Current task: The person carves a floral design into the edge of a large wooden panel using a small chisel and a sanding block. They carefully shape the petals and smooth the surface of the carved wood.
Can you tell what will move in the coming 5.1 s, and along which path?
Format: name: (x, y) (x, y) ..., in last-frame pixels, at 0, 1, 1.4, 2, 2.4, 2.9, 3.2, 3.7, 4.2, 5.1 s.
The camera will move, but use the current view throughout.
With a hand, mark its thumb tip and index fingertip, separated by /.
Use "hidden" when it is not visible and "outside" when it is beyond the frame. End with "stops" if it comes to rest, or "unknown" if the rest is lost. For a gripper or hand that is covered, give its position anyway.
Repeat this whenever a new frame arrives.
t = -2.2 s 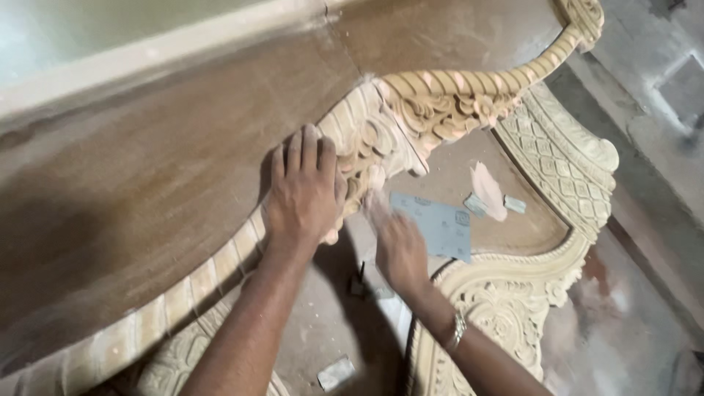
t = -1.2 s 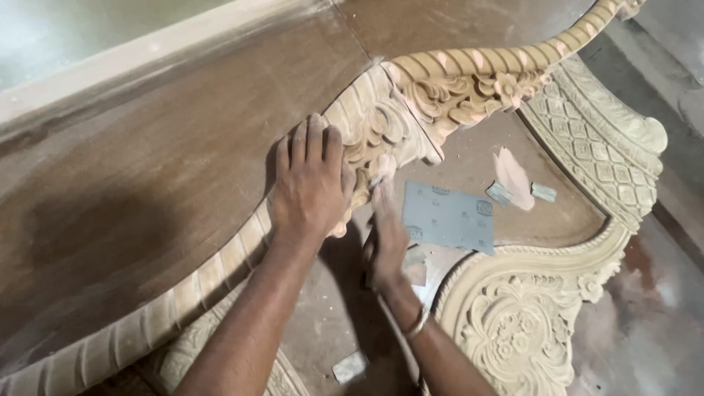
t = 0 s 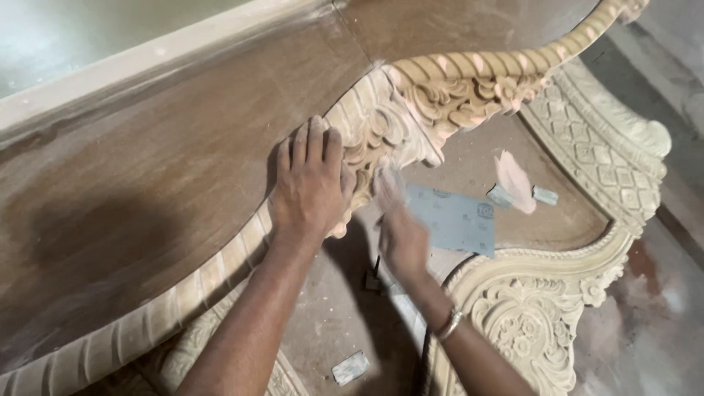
small folded sandpaper piece: (381, 176) (377, 192) (376, 185) (382, 183) (378, 158) (379, 168) (380, 172) (367, 204) (383, 171) (379, 196)
right hand: (395, 224)/(381, 195) (383, 202)/(374, 193) (392, 197)/(377, 186) (399, 178)/(382, 181) (409, 173)/(386, 172) (401, 176)/(393, 161) (393, 189)/(377, 181) (388, 210)/(362, 190) (397, 210)/(386, 179) (399, 225)/(376, 188)

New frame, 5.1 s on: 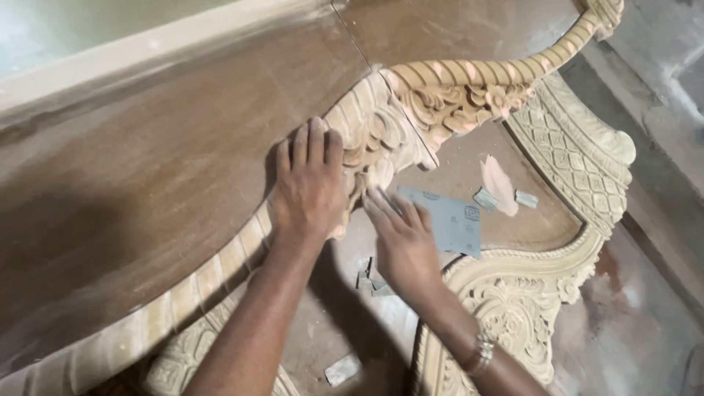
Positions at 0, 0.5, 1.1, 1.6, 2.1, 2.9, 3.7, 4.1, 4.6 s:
small folded sandpaper piece: (368, 196) (364, 191) (368, 183) (365, 171) (370, 179) (362, 183) (373, 192) (365, 164) (365, 193)
right hand: (387, 225)/(367, 187) (396, 218)/(361, 185) (382, 207)/(362, 183) (382, 193)/(360, 170) (391, 195)/(355, 172) (383, 202)/(364, 178) (395, 196)/(367, 171) (391, 195)/(368, 171) (379, 222)/(353, 199)

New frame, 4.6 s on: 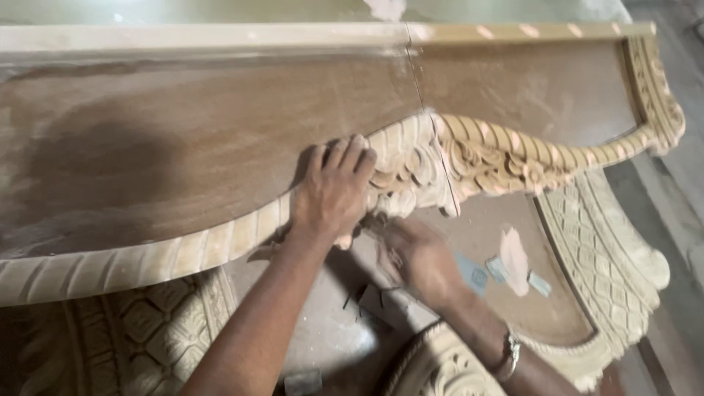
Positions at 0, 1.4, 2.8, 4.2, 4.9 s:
small folded sandpaper piece: (377, 221) (384, 213) (372, 227) (383, 184) (377, 191)
right hand: (382, 252)/(364, 223) (388, 259)/(386, 228) (378, 253)/(372, 223) (397, 219)/(382, 210) (402, 217)/(378, 216)

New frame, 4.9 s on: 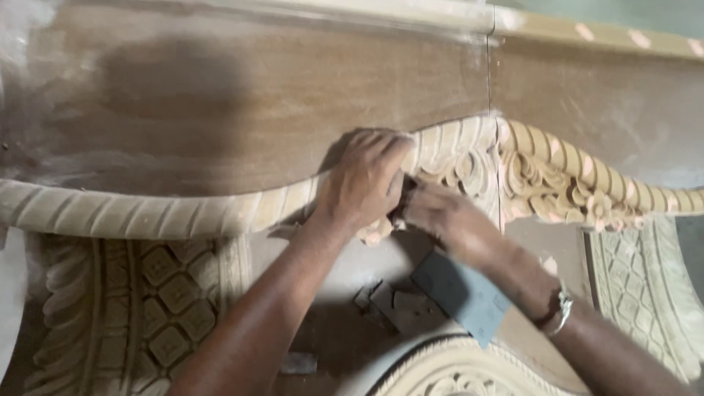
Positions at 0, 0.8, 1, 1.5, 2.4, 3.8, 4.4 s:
small folded sandpaper piece: (407, 191) (396, 221) (419, 237) (403, 230) (413, 222) (440, 208) (430, 197)
right hand: (427, 225)/(400, 219) (401, 234)/(407, 229) (412, 239)/(415, 236) (413, 236)/(423, 220) (409, 233)/(407, 219) (444, 206)/(440, 200) (434, 214)/(440, 204)

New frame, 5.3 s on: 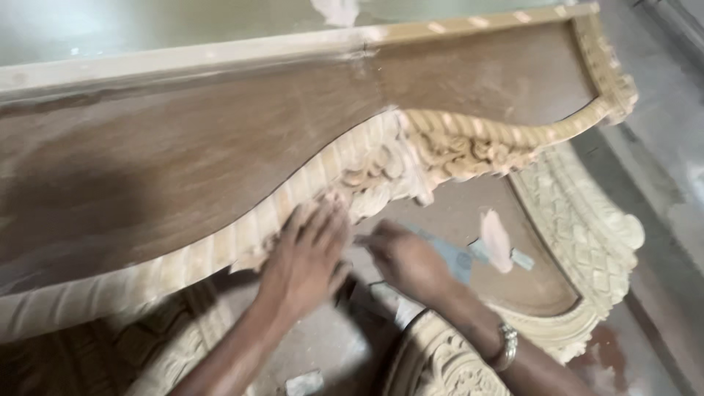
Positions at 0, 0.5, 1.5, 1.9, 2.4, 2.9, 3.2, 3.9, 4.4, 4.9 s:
small folded sandpaper piece: (362, 240) (392, 222) (408, 150) (410, 157) (399, 156) (398, 160) (405, 158) (388, 182) (368, 175) (358, 181)
left hand: (350, 261)/(349, 212) (343, 254)/(338, 210) (350, 200)/(348, 183) (348, 197)/(351, 179) (346, 192)/(356, 173) (353, 185)/(358, 167) (332, 208)/(336, 196) (346, 208)/(341, 174) (355, 199)/(345, 184) (364, 216)/(339, 162)
right hand: (384, 238)/(371, 219) (387, 236)/(383, 227) (402, 162)/(405, 156) (403, 168)/(407, 158) (395, 172)/(402, 160) (391, 173)/(398, 161) (398, 170)/(404, 158) (385, 193)/(387, 191) (370, 185)/(360, 165) (368, 182)/(356, 164)

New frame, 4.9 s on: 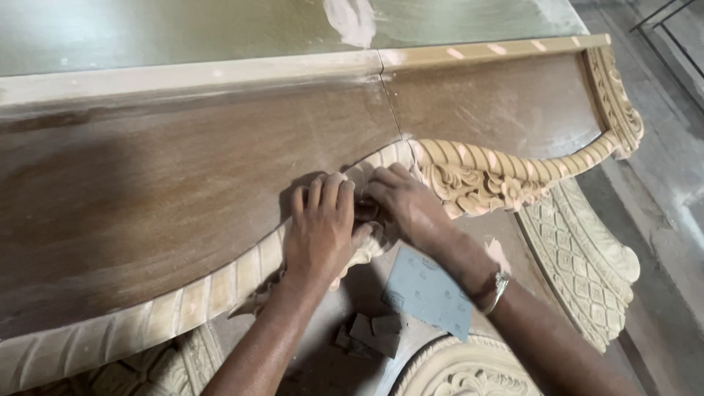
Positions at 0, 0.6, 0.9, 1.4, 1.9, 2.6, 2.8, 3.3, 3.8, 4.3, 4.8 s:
small folded sandpaper piece: (366, 199) (366, 202) (360, 203) (357, 203) (370, 189) (380, 187) (392, 165) (353, 202) (370, 209) (371, 209) (384, 210)
left hand: (372, 234)/(346, 179) (364, 225)/(348, 183) (354, 226)/(347, 178) (339, 213)/(339, 176) (342, 217)/(344, 185) (352, 218)/(355, 205) (358, 233)/(361, 213) (340, 209)/(341, 196) (345, 214)/(343, 197) (346, 218)/(347, 202) (344, 214)/(346, 205)
right hand: (377, 200)/(365, 182) (378, 211)/(370, 201) (363, 219)/(358, 209) (375, 217)/(366, 207) (381, 197)/(377, 187) (390, 197)/(384, 191) (396, 176)/(396, 162) (365, 238)/(354, 213) (401, 224)/(372, 199) (379, 227)/(366, 210) (397, 228)/(377, 207)

